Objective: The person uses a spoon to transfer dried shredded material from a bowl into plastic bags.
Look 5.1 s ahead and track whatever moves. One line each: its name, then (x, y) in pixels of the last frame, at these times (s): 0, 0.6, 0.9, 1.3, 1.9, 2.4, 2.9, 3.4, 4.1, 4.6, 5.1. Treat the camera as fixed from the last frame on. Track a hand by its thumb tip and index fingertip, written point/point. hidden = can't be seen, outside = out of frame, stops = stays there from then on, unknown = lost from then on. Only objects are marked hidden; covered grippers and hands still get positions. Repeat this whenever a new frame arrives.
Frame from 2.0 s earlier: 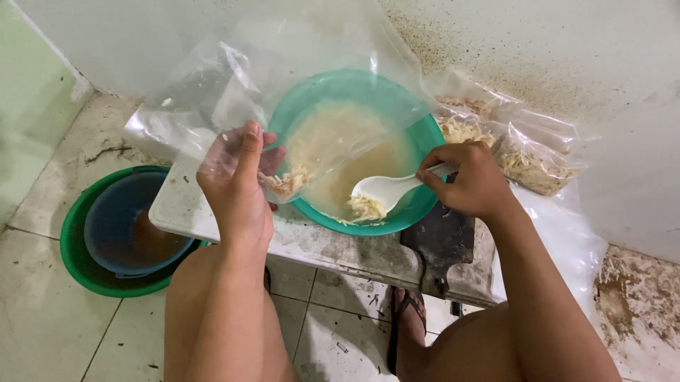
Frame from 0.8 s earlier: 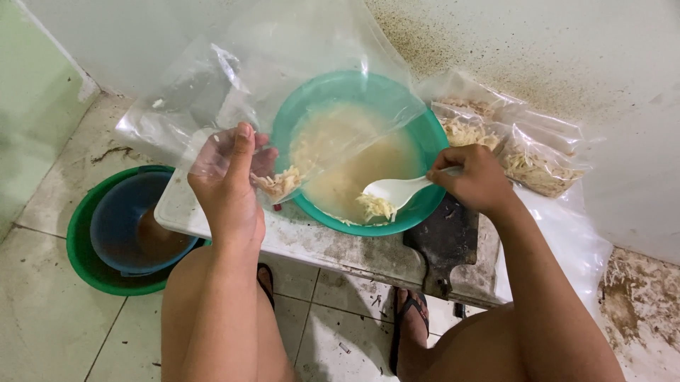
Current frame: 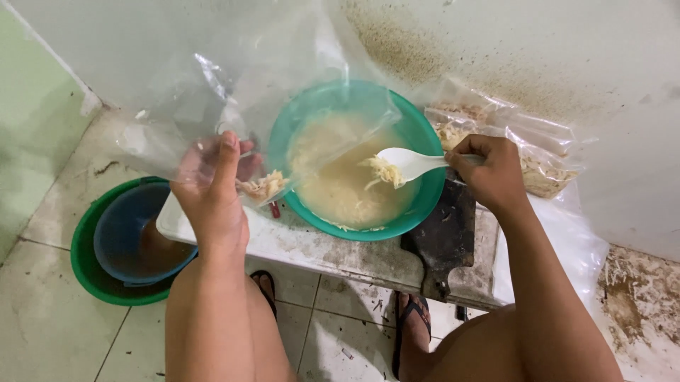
white plastic spoon: (420, 163) (475, 113) (492, 110) (435, 145) (392, 162) (391, 165) (441, 103) (426, 125) (416, 170) (398, 150) (405, 148)
clear plastic bag: (260, 104) (285, 113) (309, 122) (341, 122) (338, 116) (338, 115) (402, 112) (391, 93) (389, 123) (379, 119) (377, 116)
left hand: (229, 133)/(231, 141) (245, 140)/(246, 143) (264, 147)/(263, 148) (300, 151)/(300, 151) (293, 148)/(297, 149) (293, 150)/(297, 150) (373, 205)/(353, 159) (322, 165)/(314, 135) (360, 205)/(306, 131) (358, 199)/(311, 138) (353, 191)/(328, 151)
right hand: (452, 158)/(449, 163) (513, 110)/(514, 121) (528, 107)/(530, 118) (471, 137)/(470, 144) (440, 150)/(454, 124) (444, 158)/(453, 138) (513, 111)/(542, 91) (484, 121)/(509, 96) (479, 159)/(489, 126) (467, 154)/(486, 123) (465, 149)/(486, 132)

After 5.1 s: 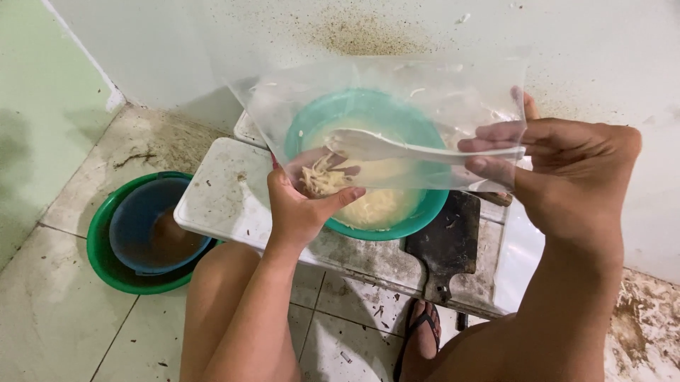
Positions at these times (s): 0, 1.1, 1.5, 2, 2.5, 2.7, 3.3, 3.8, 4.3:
white plastic spoon: (412, 152) (413, 177) (427, 153) (426, 150) (402, 169) (422, 148) (522, 83) (419, 171) (430, 166)
clear plastic bag: (388, 122) (396, 135) (372, 113) (372, 117) (379, 123) (362, 103) (294, 90) (288, 86) (282, 87)
left hand: (362, 190)/(340, 153) (364, 202)/(346, 153) (359, 186)/(333, 147) (357, 188)/(334, 146) (356, 191)/(337, 151) (345, 185)/(329, 148) (303, 156)/(278, 123) (309, 149)/(279, 131) (305, 151)/(277, 133)
right hand: (467, 154)/(487, 140) (471, 167)/(479, 158) (486, 149)/(507, 126) (496, 141)/(510, 108) (459, 161)/(465, 137) (483, 144)/(505, 105) (600, 109)/(611, 101) (458, 161)/(464, 156) (462, 162)/(468, 152)

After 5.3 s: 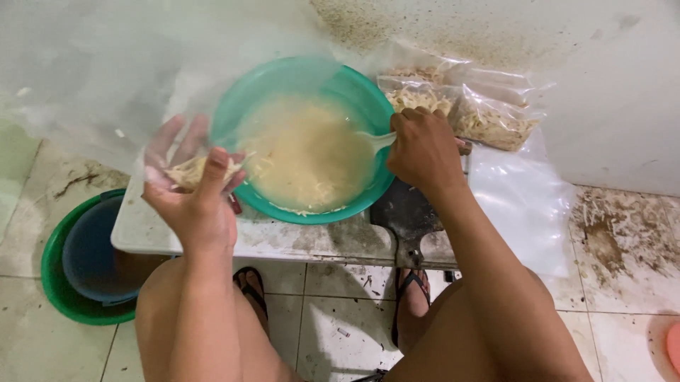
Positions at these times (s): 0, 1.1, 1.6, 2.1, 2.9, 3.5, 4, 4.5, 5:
white plastic spoon: (379, 141) (337, 168) (363, 140) (369, 106) (365, 135) (348, 168) (343, 176) (349, 175) (351, 172)
clear plastic bag: (159, 80) (176, 63) (175, 57) (170, 55) (175, 62) (176, 69) (170, 71) (188, 73) (189, 71)
left hand: (218, 145)/(173, 126) (212, 145)/(185, 127) (209, 156)/(187, 129) (210, 159)/(194, 130) (215, 159)/(198, 133) (202, 162)/(193, 137) (192, 164)/(189, 138) stops
right hand: (407, 138)/(397, 137) (349, 162)/(364, 162) (382, 132)/(392, 135) (382, 109)/(394, 108) (394, 129)/(387, 136) (369, 160)/(363, 163) (368, 161)/(365, 168) (371, 170)/(371, 167) (379, 165)/(376, 162)

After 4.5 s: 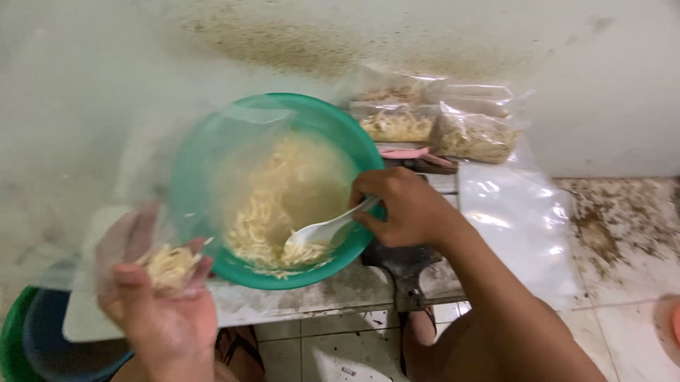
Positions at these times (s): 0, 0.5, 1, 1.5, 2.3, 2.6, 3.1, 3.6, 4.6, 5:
white plastic spoon: (333, 225) (334, 221) (347, 198) (339, 213) (339, 194) (342, 203) (329, 225) (330, 227) (341, 213) (342, 218)
left hand: (128, 270)/(133, 219) (129, 272)/(130, 219) (125, 269)/(128, 220) (134, 264)/(138, 217) (134, 264)/(136, 218) (137, 263)/(140, 217) stops
right hand: (356, 217)/(355, 212) (364, 209)/(360, 207) (374, 186)/(368, 184) (359, 202)/(353, 205) (369, 178)/(369, 185) (360, 190)/(362, 198) (358, 210)/(356, 212) (359, 209)/(360, 214) (367, 195)/(366, 199) (369, 198)/(369, 203)

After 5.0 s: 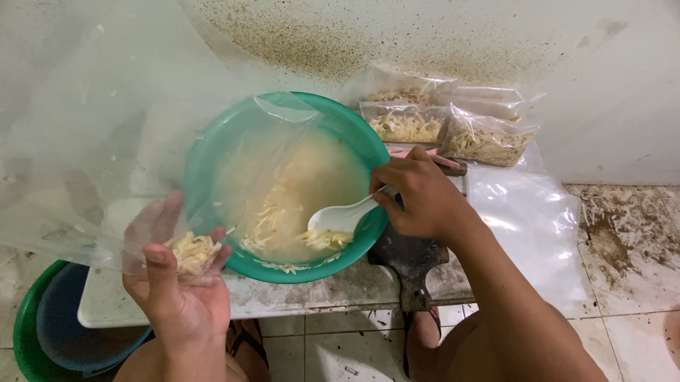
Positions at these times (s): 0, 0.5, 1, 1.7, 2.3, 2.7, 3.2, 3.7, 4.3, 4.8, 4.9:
white plastic spoon: (351, 214) (353, 219) (357, 221) (360, 212) (363, 212) (363, 216) (353, 229) (341, 233) (343, 197) (374, 149) (383, 143)
clear plastic bag: (138, 138) (136, 140) (136, 140) (137, 138) (139, 138) (140, 138) (116, 141) (138, 135) (140, 161) (98, 168) (94, 165)
left hand: (160, 247)/(159, 205) (155, 250)/(156, 206) (154, 252)/(155, 208) (156, 250)/(158, 208) (158, 249)/(157, 206) (159, 249)/(159, 207) (146, 255)/(150, 207) (165, 233)/(161, 205) (156, 238)/(154, 208) (132, 248)/(123, 208) (121, 256)/(116, 209)
right hand: (378, 195)/(378, 200) (384, 202)/(385, 205) (387, 204)/(389, 205) (385, 193)/(383, 198) (390, 194)/(388, 198) (388, 202)/(390, 209) (382, 216)/(384, 226) (372, 218)/(363, 226) (384, 183)/(375, 186) (430, 139)/(424, 145) (448, 120)/(432, 135)

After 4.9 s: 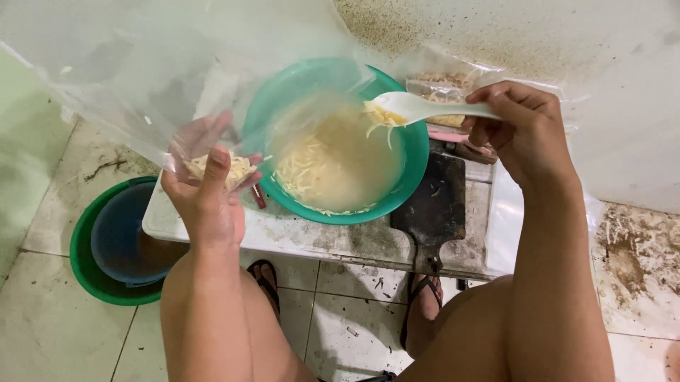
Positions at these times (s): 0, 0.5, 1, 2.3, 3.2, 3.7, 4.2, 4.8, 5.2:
white plastic spoon: (425, 108) (382, 146) (357, 185) (431, 77) (338, 162) (401, 95) (371, 127) (361, 142) (410, 119)
clear plastic bag: (207, 80) (209, 87) (218, 83) (280, 109) (294, 102) (287, 96) (294, 102) (290, 104) (306, 96)
left hand: (221, 150)/(209, 122) (212, 146)/(194, 130) (223, 142)/(207, 128) (253, 173)/(253, 145) (265, 185)/(277, 138) (252, 189)/(267, 138) (264, 178)/(269, 139) (267, 182)/(274, 137) (261, 186)/(274, 134)
right hand: (487, 94)/(470, 105) (422, 105)/(411, 126) (387, 153)/(381, 173) (531, 21)/(495, 57) (388, 154)/(374, 145) (454, 68)/(447, 66) (411, 93)/(404, 105) (406, 109)/(396, 115) (465, 82)/(455, 79)

